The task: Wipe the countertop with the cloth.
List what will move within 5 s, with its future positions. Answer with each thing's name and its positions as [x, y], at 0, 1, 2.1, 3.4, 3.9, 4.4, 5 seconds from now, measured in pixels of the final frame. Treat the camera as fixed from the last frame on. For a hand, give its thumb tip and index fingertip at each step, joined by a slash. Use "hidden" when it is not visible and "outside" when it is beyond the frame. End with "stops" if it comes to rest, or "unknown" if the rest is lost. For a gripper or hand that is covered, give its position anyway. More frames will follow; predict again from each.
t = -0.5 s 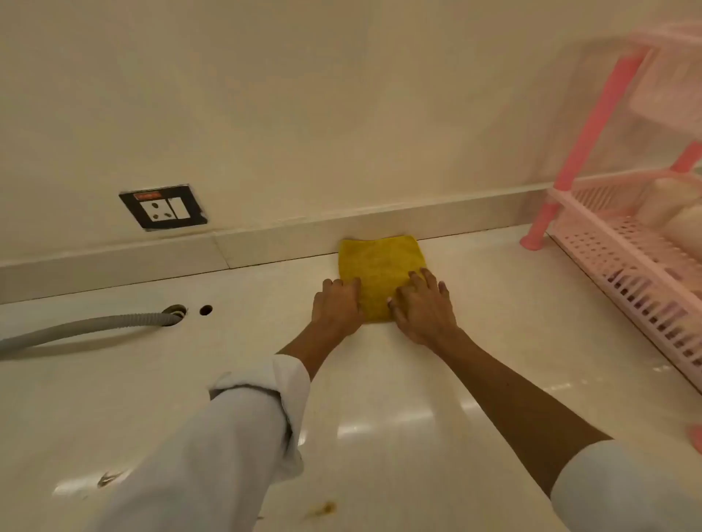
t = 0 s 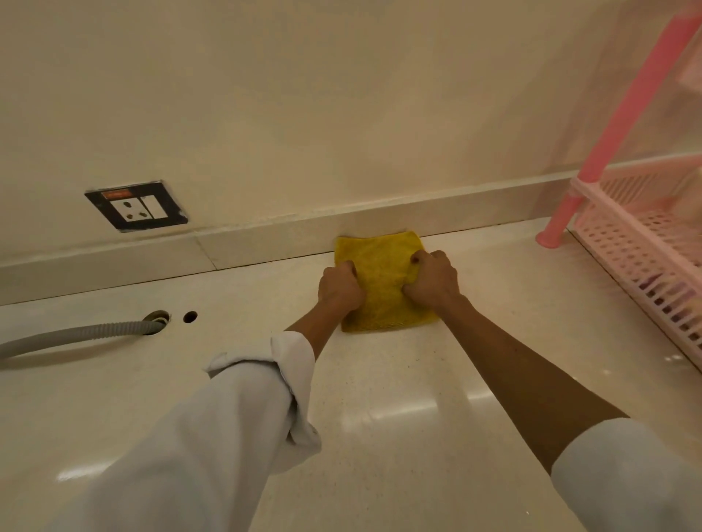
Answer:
yellow cloth: [384, 281] [312, 399] outside outside outside [235, 476] [95, 492]
left hand: [359, 286]/[351, 275] [277, 409]/[272, 373] outside outside outside outside outside
right hand: [401, 287]/[415, 261] [351, 388]/[344, 340] outside outside/[276, 531] outside/[274, 473] [187, 468]/[234, 417] [38, 501]/[93, 436]

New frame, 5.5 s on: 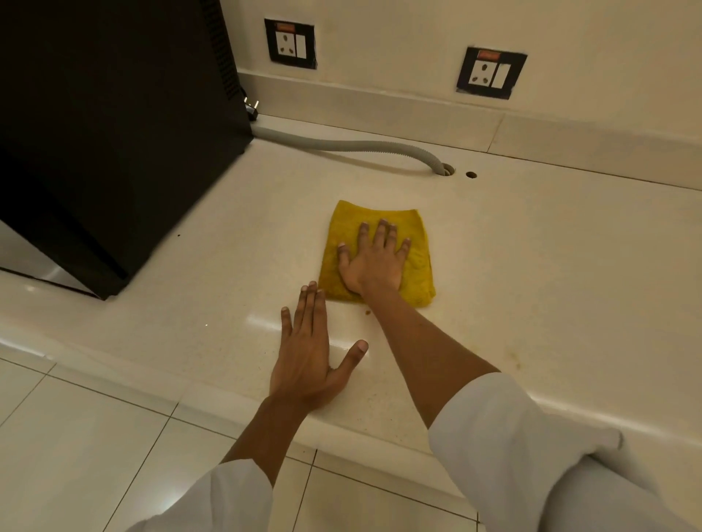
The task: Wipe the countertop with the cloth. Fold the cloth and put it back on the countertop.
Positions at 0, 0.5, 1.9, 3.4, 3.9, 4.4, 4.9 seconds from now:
yellow cloth: [376, 255] [352, 298] [504, 296] [520, 390] [568, 339] outside outside
left hand: [363, 340]/[319, 288] [327, 326]/[281, 285] [362, 346]/[325, 292] [481, 377]/[474, 333] [528, 319]/[536, 302] [664, 224]/[657, 179] [688, 212]/[676, 164]
right hand: [344, 244]/[370, 222] [315, 288]/[343, 257] [468, 278]/[496, 259] [554, 381]/[599, 354] [610, 325]/[629, 303] outside outside

